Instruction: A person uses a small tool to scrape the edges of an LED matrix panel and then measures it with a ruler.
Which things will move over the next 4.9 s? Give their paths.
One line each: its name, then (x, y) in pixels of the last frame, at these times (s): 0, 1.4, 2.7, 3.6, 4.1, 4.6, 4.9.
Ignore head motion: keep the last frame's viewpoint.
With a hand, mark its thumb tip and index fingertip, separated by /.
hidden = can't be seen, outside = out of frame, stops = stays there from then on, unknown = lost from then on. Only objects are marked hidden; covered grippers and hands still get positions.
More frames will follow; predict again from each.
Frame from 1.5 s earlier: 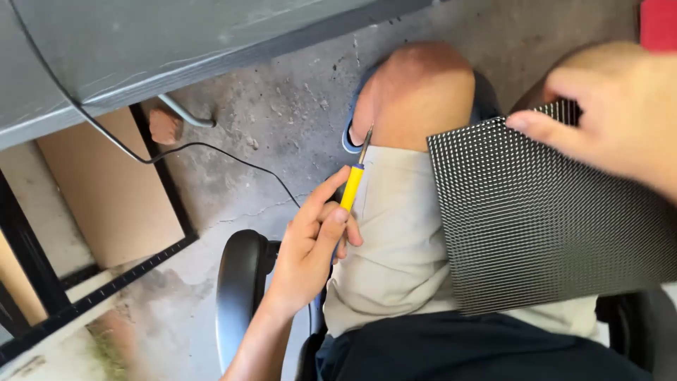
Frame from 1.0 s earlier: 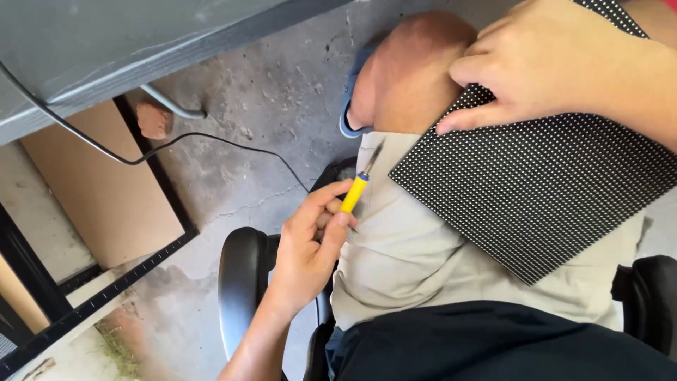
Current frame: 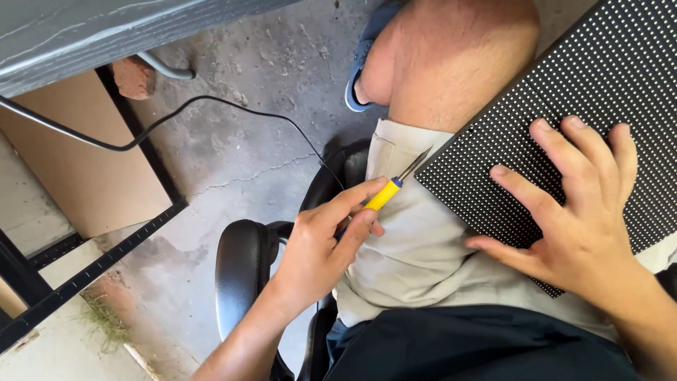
yellow and blue soldering iron: (382, 196) (375, 205) (376, 206) (371, 204) (356, 193) (349, 197) (347, 198)
black LED matrix panel: (587, 143) (586, 136) (591, 137) (592, 136) (588, 141) (581, 153) (576, 152)
left hand: (367, 215)/(382, 183) (364, 222)/(381, 194) (366, 227)/(380, 193) (361, 225)/(378, 192) (345, 216)/(351, 191) (342, 219)/(345, 195) (341, 221)/(345, 197)
right hand: (465, 241)/(497, 169) (460, 233)/(492, 170) (460, 233)/(493, 169) (461, 235)/(492, 170) (448, 249)/(473, 181) (405, 244)/(404, 186) (405, 248)/(409, 180)

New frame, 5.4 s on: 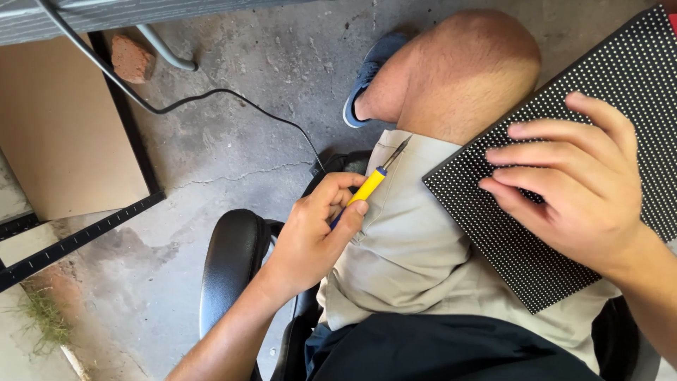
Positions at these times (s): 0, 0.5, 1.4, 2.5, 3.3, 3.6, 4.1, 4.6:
yellow and blue soldering iron: (367, 186) (386, 179) (439, 185) (429, 194) (421, 193) (397, 188) (375, 195) (373, 206)
black LED matrix panel: (587, 159) (603, 159) (629, 155) (604, 149) (598, 145) (573, 162) (551, 157) (528, 137)
left hand: (361, 206)/(362, 184) (376, 199)/(382, 166) (422, 207)/(446, 166) (410, 213)/(436, 175) (402, 213)/(429, 173) (380, 208)/(401, 167) (371, 215)/(378, 178) (364, 227)/(373, 187)
right hand: (482, 173)/(502, 180) (556, 210)/(577, 211) (507, 252)/(508, 214) (490, 243)/(488, 208) (477, 250)/(484, 211) (475, 266)/(486, 212) (587, 70)/(634, 40) (466, 200)/(489, 108)

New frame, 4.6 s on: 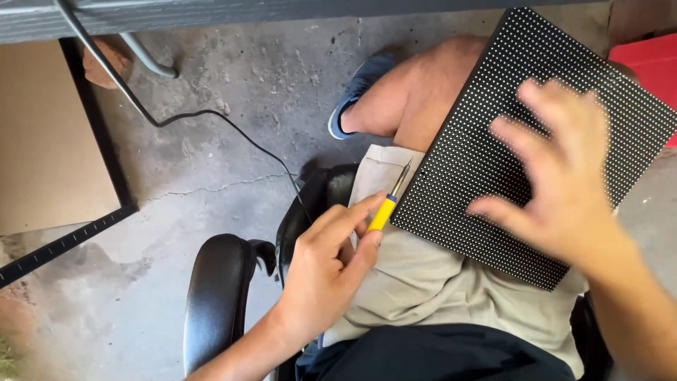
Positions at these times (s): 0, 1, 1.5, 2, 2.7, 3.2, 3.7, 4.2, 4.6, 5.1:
yellow and blue soldering iron: (382, 215) (389, 217) (392, 219) (393, 222) (394, 227) (394, 226) (390, 215) (395, 217) stops
black LED matrix panel: (534, 148) (535, 147) (536, 148) (537, 148) (539, 149) (541, 150) (543, 148) stops
left hand: (373, 236)/(381, 196) (378, 238)/(393, 200) (386, 242)/(396, 202) (390, 245)/(399, 204) (398, 250)/(400, 206) (400, 249)/(401, 205) (390, 239)/(393, 195) (392, 238)/(397, 200) stops
right hand: (475, 209)/(495, 121) (445, 218)/(477, 137) (445, 218)/(479, 138) (445, 221)/(478, 137) (444, 223)/(478, 139) (447, 221)/(478, 138) stops

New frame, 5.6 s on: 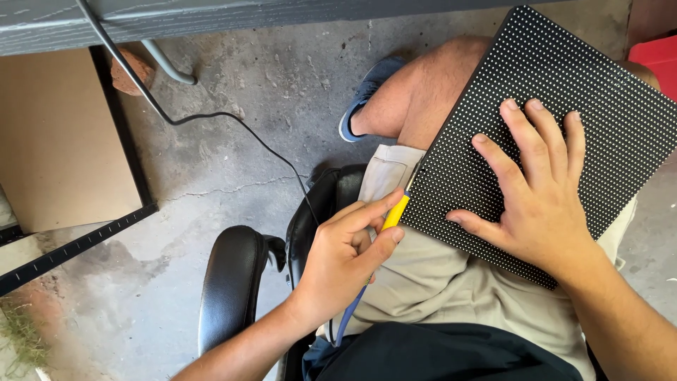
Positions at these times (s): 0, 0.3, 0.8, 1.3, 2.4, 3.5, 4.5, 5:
yellow and blue soldering iron: (395, 213) (396, 210) (386, 204) (392, 206) (400, 207) (401, 211) (386, 202) (365, 203)
left hand: (396, 233)/(401, 191) (398, 232)/(402, 190) (380, 225)/(384, 183) (385, 225)/(394, 191) (394, 227)/(402, 191) (401, 234)/(406, 193) (382, 223)/(386, 186) (359, 220)/(362, 194)

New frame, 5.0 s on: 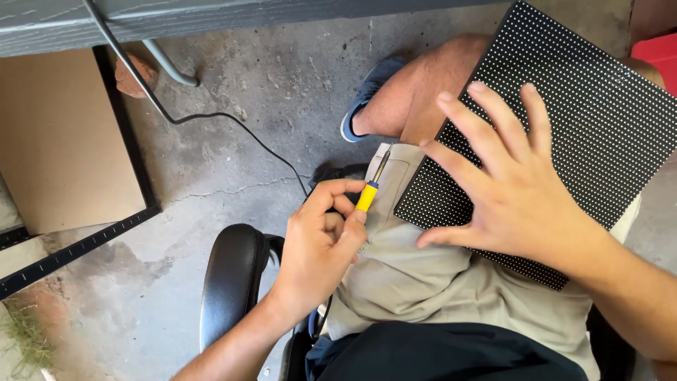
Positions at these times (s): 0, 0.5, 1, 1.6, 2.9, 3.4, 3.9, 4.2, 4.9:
yellow and blue soldering iron: (366, 199) (363, 199) (377, 213) (381, 215) (391, 207) (394, 200) (398, 196) (400, 194) (404, 190)
black LED matrix panel: (541, 143) (532, 142) (505, 139) (511, 136) (517, 134) (519, 134) (525, 135) (528, 136) (530, 136)
left hand: (360, 215)/(364, 190) (358, 218)/(360, 192) (369, 233)/(374, 203) (374, 234)/(383, 202) (385, 224)/(394, 196) (385, 218)/(396, 193) (391, 213)/(401, 187) (393, 210)/(403, 184) (401, 207)/(407, 179)
right hand: (410, 250)/(428, 144) (408, 231)/(417, 170) (428, 258)/(453, 161) (430, 246)/(464, 172) (433, 244)/(466, 170) stops

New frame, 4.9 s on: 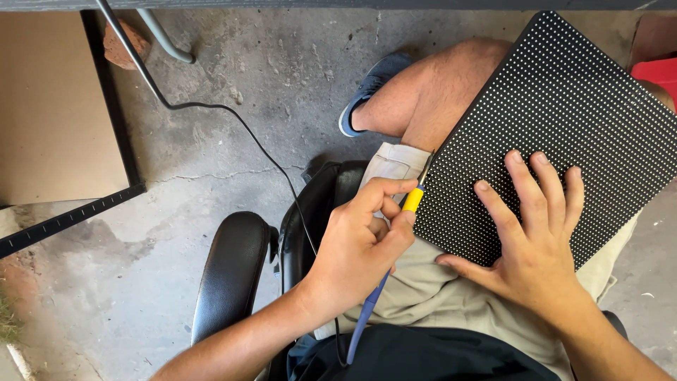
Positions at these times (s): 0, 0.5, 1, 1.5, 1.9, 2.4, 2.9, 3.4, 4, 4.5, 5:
yellow and blue soldering iron: (413, 201) (414, 195) (352, 165) (352, 176) (354, 186) (375, 212) (389, 221) (397, 225) (402, 228) stops
black LED matrix panel: (548, 157) (547, 159) (551, 166) (541, 171) (534, 171) (539, 161) (549, 155) (554, 151) stops
left hand: (408, 218)/(416, 190) (411, 210)/(419, 180) (339, 176)/(349, 149) (342, 194)/(348, 169) (345, 203)/(354, 175) (369, 229)/(381, 193) (387, 240)/(388, 206) (392, 244)/(395, 209) (396, 248)/(398, 217) (400, 249)/(400, 219) (404, 249)/(402, 217)
right hand: (439, 259)/(481, 185) (438, 260)/(479, 186) (429, 276)/(469, 183) (410, 244)/(404, 175) (405, 237)/(387, 213) (439, 260)/(480, 209) (453, 251)/(483, 206) (467, 250)/(488, 204) stops

